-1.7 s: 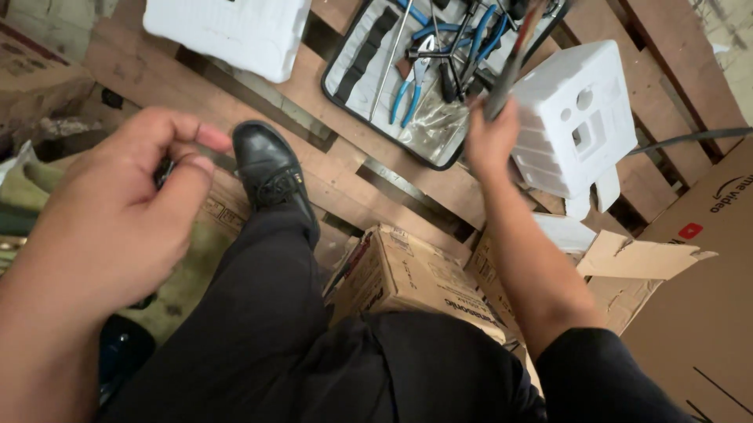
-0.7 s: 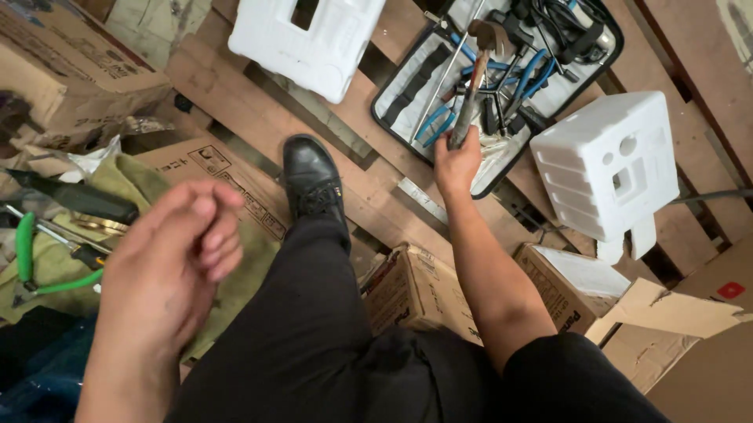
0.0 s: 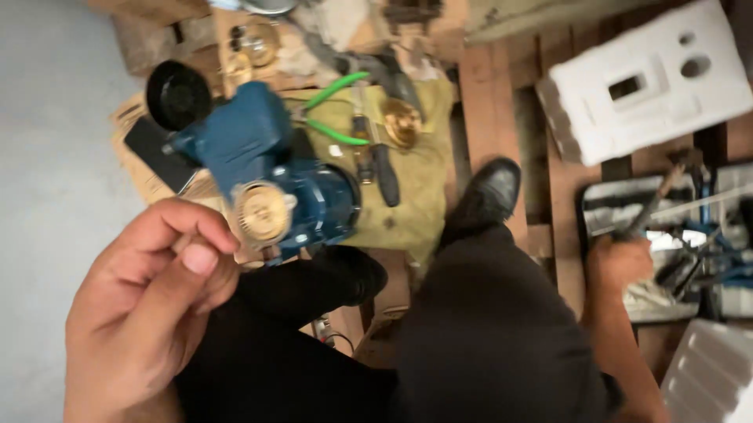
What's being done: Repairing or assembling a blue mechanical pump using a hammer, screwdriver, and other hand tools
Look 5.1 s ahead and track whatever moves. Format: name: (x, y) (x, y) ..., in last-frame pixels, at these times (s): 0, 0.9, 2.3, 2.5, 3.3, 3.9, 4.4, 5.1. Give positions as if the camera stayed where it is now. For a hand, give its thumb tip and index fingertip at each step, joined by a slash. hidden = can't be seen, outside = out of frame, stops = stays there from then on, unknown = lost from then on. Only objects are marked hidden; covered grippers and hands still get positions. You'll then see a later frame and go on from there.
claw hammer with taped handle: (657, 200) hidden (290, 275) (323, 250) (300, 254) (317, 246) (314, 243) (324, 253)
small metal bolts: (377, 256) (115, 351) (41, 346) (42, 351) (29, 328) (37, 327) (55, 321) (67, 311)
left hand: (209, 246)/(232, 244) (139, 341)/(164, 333) outside/(44, 326) outside/(43, 332) (12, 313)/(41, 330) (29, 311)/(40, 325) (62, 301)/(47, 322) (73, 298)/(68, 308)
right hand: (610, 240)/(632, 248) (716, 332)/(731, 339) (300, 399)/(332, 350) (349, 340)/(370, 332) (320, 367)/(345, 336) (337, 350)/(361, 334) (333, 354)/(360, 330) (356, 337)/(375, 316)

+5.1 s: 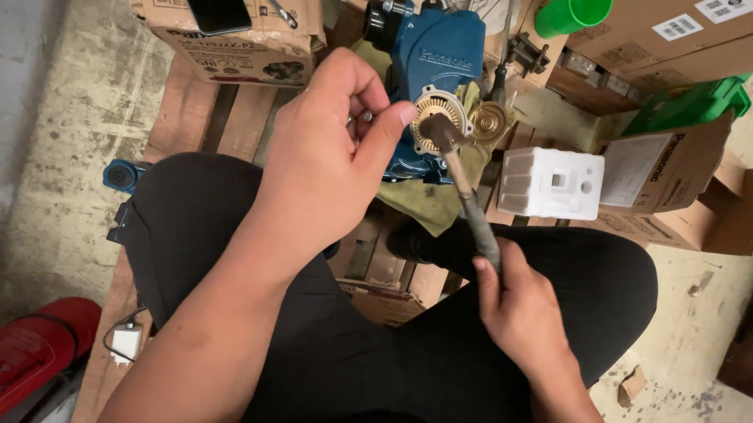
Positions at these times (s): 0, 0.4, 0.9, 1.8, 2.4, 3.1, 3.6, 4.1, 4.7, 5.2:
claw hammer with taped handle: (465, 194) (477, 194) (503, 180) (507, 183) (521, 178) (501, 181) (510, 177) (513, 176) (506, 176) (511, 171)
small metal bolts: (358, 118) (368, 121) (365, 122) (373, 126) (378, 129) (423, 112) (431, 91) (435, 96) (442, 106) (424, 108)
left hand: (406, 110)/(376, 116) (393, 122)/(376, 123) (397, 117)/(375, 120) (399, 123)/(380, 126) (403, 126)/(382, 129) (448, 117)/(432, 118) (444, 105)/(435, 97) (449, 108)/(438, 103) (451, 121)/(438, 111) (454, 126)/(432, 117)
right hand: (484, 267)/(491, 257) (491, 268)/(494, 265) (505, 257)/(503, 253) (500, 260)/(502, 254) (506, 258)/(506, 260) (502, 257)/(494, 257) (511, 252)/(498, 251) (516, 250)/(500, 253) (510, 252)/(497, 252) (528, 259)/(517, 251)

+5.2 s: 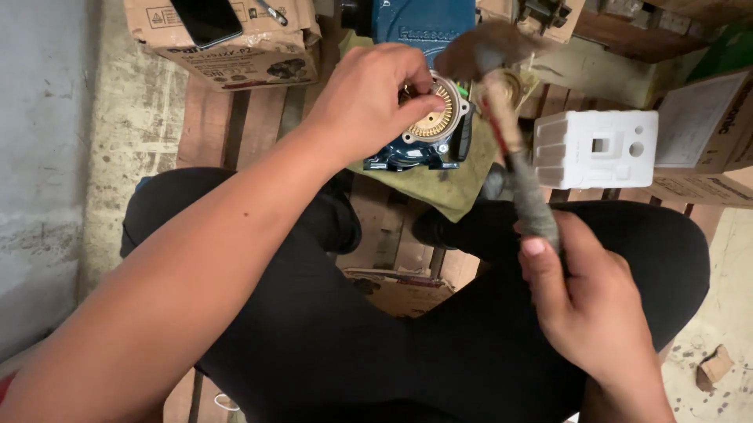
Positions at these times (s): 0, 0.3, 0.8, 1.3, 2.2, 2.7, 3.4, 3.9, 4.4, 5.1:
claw hammer with taped handle: (512, 147) (519, 147) (513, 149) (555, 128) (537, 131) (543, 141) (573, 133) (554, 136) (523, 152) (527, 152)
small metal bolts: (409, 88) (406, 91) (417, 81) (429, 69) hidden hidden hidden hidden hidden hidden
left hand: (445, 104)/(418, 97) (443, 101)/(416, 99) (442, 103)/(417, 100) (451, 84)/(419, 101) (448, 96)/(406, 101) (450, 106)/(427, 104) (444, 101)/(405, 113) (444, 105)/(408, 117) (443, 111)/(420, 114) (444, 109)/(422, 112)
right hand: (536, 244)/(527, 235) (543, 245)/(550, 247) (537, 244)/(544, 245) (562, 218)/(543, 223) (549, 223)/(537, 223) (552, 237)/(541, 237) (576, 226)/(554, 230) (564, 228)/(547, 233) (547, 248)/(537, 239) (545, 256)/(544, 237)

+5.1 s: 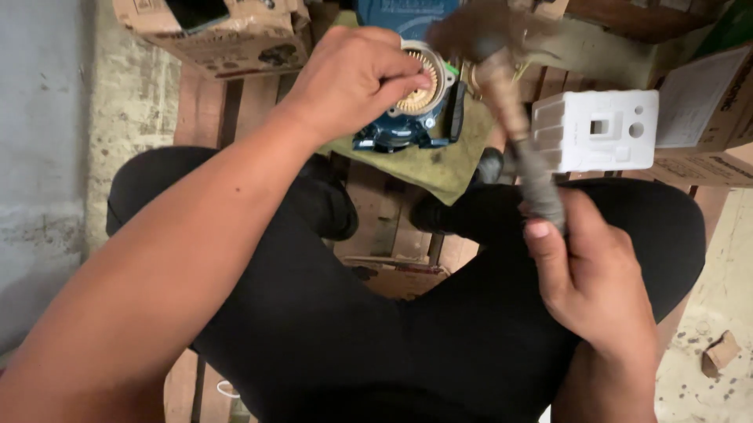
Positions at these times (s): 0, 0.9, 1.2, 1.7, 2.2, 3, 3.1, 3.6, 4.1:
claw hammer with taped handle: (515, 123) (555, 101) (521, 110) (674, 78) (682, 94) (451, 119) (467, 109) (422, 114) (332, 115)
small metal bolts: hidden hidden hidden hidden hidden outside outside outside (294, 0)
left hand: (431, 82)/(409, 87) (426, 71)/(393, 63) (425, 82)/(387, 57) (432, 103)/(422, 117) (518, 198)/(507, 200) outside outside (444, 64)/outside (265, 11)/(246, 18)
right hand: (534, 228)/(534, 210) (556, 206)/(546, 211) (541, 215)/(543, 212) (599, 213)/(602, 196) (596, 222)/(604, 205) (483, 210)/(499, 200) (486, 209)/(504, 200) (466, 210)/(485, 202) (420, 85)/(407, 66)

